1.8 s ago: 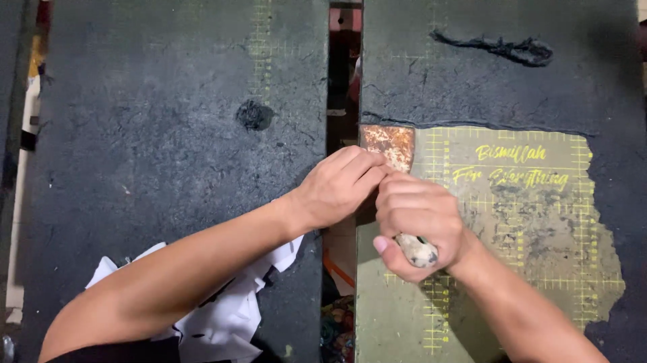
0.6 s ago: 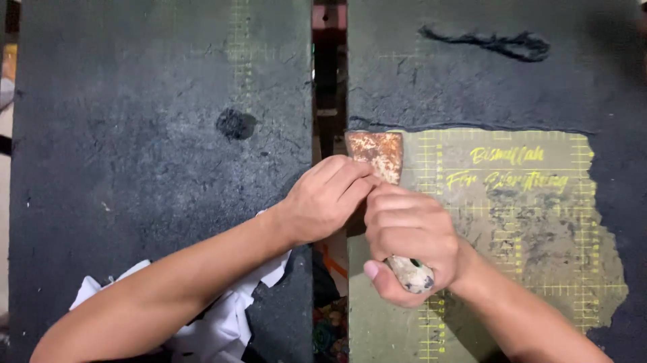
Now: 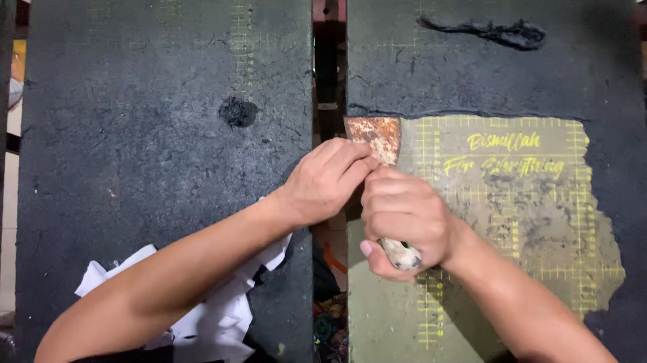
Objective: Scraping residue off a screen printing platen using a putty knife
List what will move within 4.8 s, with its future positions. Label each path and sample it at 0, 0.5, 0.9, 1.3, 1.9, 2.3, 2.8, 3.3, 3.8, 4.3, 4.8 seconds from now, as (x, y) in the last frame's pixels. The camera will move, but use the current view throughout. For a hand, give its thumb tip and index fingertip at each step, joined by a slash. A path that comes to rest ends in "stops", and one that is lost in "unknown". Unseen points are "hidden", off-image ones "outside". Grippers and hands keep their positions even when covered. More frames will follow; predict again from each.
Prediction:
rusty putty knife with a white handle: (384, 183) (385, 184) (385, 179) (381, 189) (375, 185) (376, 180) (374, 180) (371, 183) (368, 173) (366, 187) (419, 192)
left hand: (372, 172)/(375, 164) (370, 175)/(376, 164) (369, 171)/(376, 161) (367, 175)/(373, 163) (362, 177)/(370, 165) (361, 174)/(369, 163) (359, 172)/(366, 162) (357, 177)/(365, 163) (355, 167)/(362, 155) (353, 179)/(363, 165) (406, 178)/(409, 166)
right hand: (361, 241)/(374, 243) (366, 244)/(377, 247) (366, 237)/(374, 242) (359, 246)/(372, 245) (348, 244)/(360, 246) (349, 238)/(359, 241) (347, 236)/(358, 238) (346, 245)/(355, 244) (339, 230)/(349, 233) (339, 248)/(350, 243) (398, 242)/(400, 247)

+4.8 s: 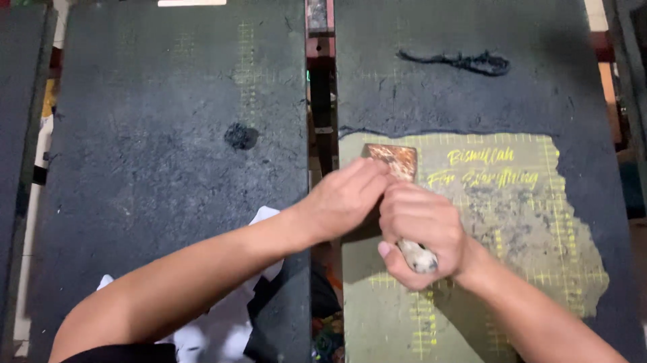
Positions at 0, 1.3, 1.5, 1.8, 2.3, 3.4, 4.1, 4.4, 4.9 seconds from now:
rusty putty knife with a white handle: (400, 199) (408, 190) (403, 197) (448, 216) (484, 231) (455, 229) (450, 222) (448, 220) (451, 202)
left hand: (388, 186)/(392, 176) (395, 181)/(396, 172) (395, 190)/(400, 175) (412, 225)/(442, 194) (444, 136)/(436, 76) (431, 119)/(434, 73) (469, 119)/(465, 65) (463, 111)/(457, 83) (469, 78)/(461, 82)
right hand: (382, 244)/(386, 249) (389, 241)/(398, 241) (385, 253)/(395, 249) (424, 286)/(430, 272) (460, 292)/(460, 283) (419, 298)/(436, 283) (416, 310)/(432, 282) (429, 294)/(434, 278) (441, 277)/(435, 237)

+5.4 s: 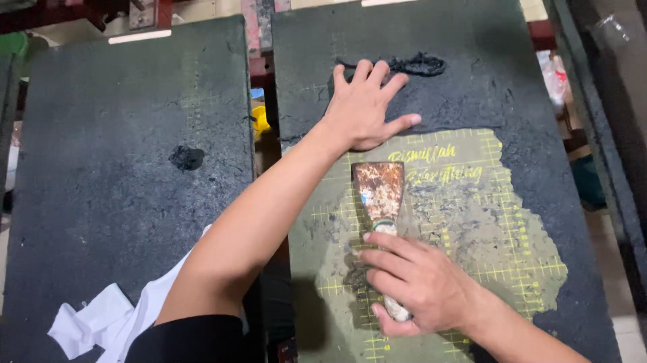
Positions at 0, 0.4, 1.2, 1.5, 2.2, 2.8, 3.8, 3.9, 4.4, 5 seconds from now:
rusty putty knife with a white handle: (384, 230) (381, 226) (417, 218) (418, 206) (434, 217) (415, 197) (434, 227) (431, 221) (426, 199) (452, 197)
left hand: (416, 118)/(402, 82) (414, 106)/(413, 60) (449, 128)/(427, 85) (443, 110)/(428, 87) (472, 108)/(434, 76) (455, 102)/(435, 78) (490, 123)/(435, 82) (487, 115)/(437, 83) (477, 94)/(438, 84) (471, 90)/(437, 82)
right hand: (375, 304)/(372, 280) (370, 296)/(367, 274) (398, 287)/(400, 266) (399, 279)/(397, 256) (425, 291)/(416, 267) (411, 266)/(409, 251) (396, 288)/(413, 274) (399, 285)/(410, 269) (415, 264)/(414, 249) (418, 240)/(427, 234)

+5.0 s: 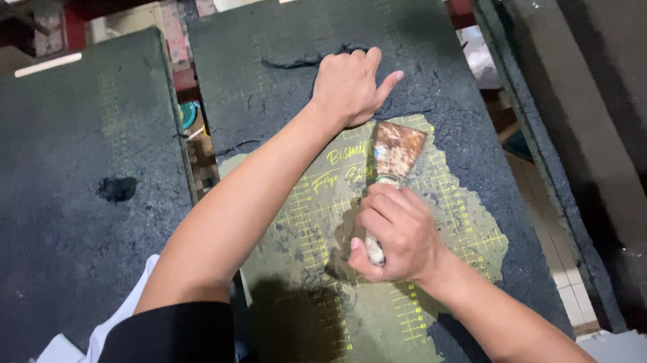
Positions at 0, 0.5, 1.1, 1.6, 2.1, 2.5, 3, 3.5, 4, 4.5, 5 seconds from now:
rusty putty knife with a white handle: (386, 187) (395, 189) (414, 183) (416, 176) (405, 181) (410, 183) (395, 181) (431, 177) (458, 196) (463, 185) (507, 159)
left hand: (400, 74)/(369, 70) (428, 81)/(375, 70) (433, 89)/(405, 75) (422, 77)/(400, 74) (445, 76)/(398, 82) (449, 84)/(404, 79) (439, 70)/(399, 77) (434, 62)/(401, 77) (428, 114)/(401, 82) (429, 104)/(401, 83) (429, 93)/(398, 86)
right hand: (358, 234)/(369, 226) (377, 255)/(385, 237) (413, 254)/(407, 238) (409, 243)/(407, 228) (415, 251)/(406, 236) (413, 255)/(411, 240) (407, 251)/(395, 238) (427, 234)/(422, 223) (461, 268)/(443, 234) (491, 243)/(469, 208) (533, 177)/(533, 168)

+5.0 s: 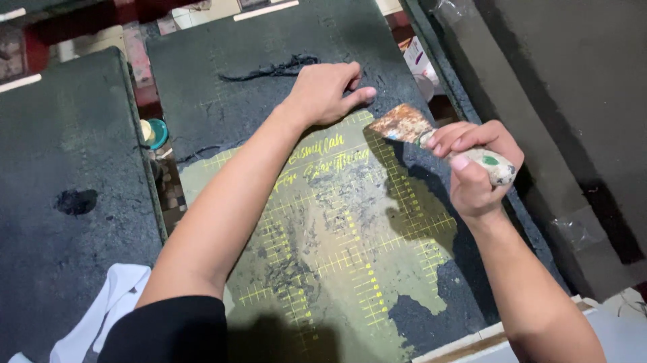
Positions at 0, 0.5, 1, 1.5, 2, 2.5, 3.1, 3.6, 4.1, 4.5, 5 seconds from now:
rusty putty knife with a white handle: (435, 142) (407, 154) (349, 175) (374, 160) (367, 160) (377, 160) (376, 159) (355, 172) (376, 162) (321, 204) (181, 234)
left hand: (375, 94)/(347, 89) (369, 106)/(347, 88) (369, 104)/(353, 88) (367, 101)/(354, 91) (368, 99)/(354, 92) (369, 99)/(354, 94) (369, 98)/(354, 91) (369, 98)/(354, 92) (350, 72)/(347, 88) (193, 135)/(199, 124) (202, 165)/(191, 135)
right hand: (456, 156)/(458, 148) (441, 171)/(424, 160) (357, 214)/(350, 201) (374, 199)/(367, 191) (375, 197)/(365, 192) (381, 193)/(371, 186) (377, 197)/(370, 189) (364, 208)/(356, 197) (373, 194)/(368, 187) (316, 252)/(320, 248) (182, 321)/(194, 286)

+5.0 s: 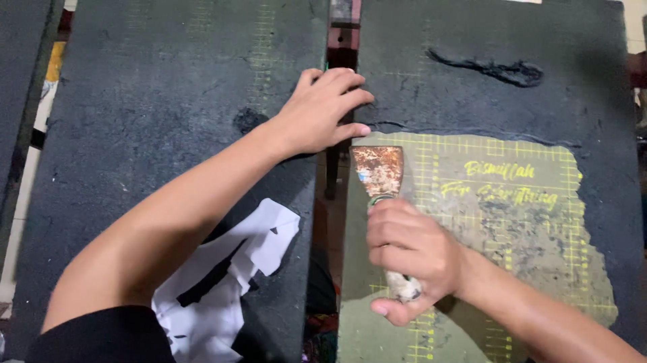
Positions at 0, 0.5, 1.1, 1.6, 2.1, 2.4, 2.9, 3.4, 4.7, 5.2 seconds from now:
rusty putty knife with a white handle: (385, 210) (370, 196) (370, 197) (373, 195) (376, 192) (380, 191) (388, 185) (388, 185) (379, 187) (378, 183)
left hand: (365, 132)/(369, 98) (359, 193)/(379, 182) (360, 189)/(376, 178) (364, 187)/(375, 179) (361, 185)/(375, 177) (368, 184)/(382, 177) (375, 184)/(390, 175) (376, 177)/(385, 168) (374, 181)/(378, 176) (370, 174)/(377, 167)
right hand: (374, 301)/(376, 266) (356, 271)/(359, 257) (349, 264)/(353, 253) (354, 258)/(355, 253) (358, 245)/(359, 240) (354, 250)/(357, 244) (366, 242)/(367, 243) (369, 241)/(370, 236) (357, 243)/(362, 244) (354, 233)/(357, 234)

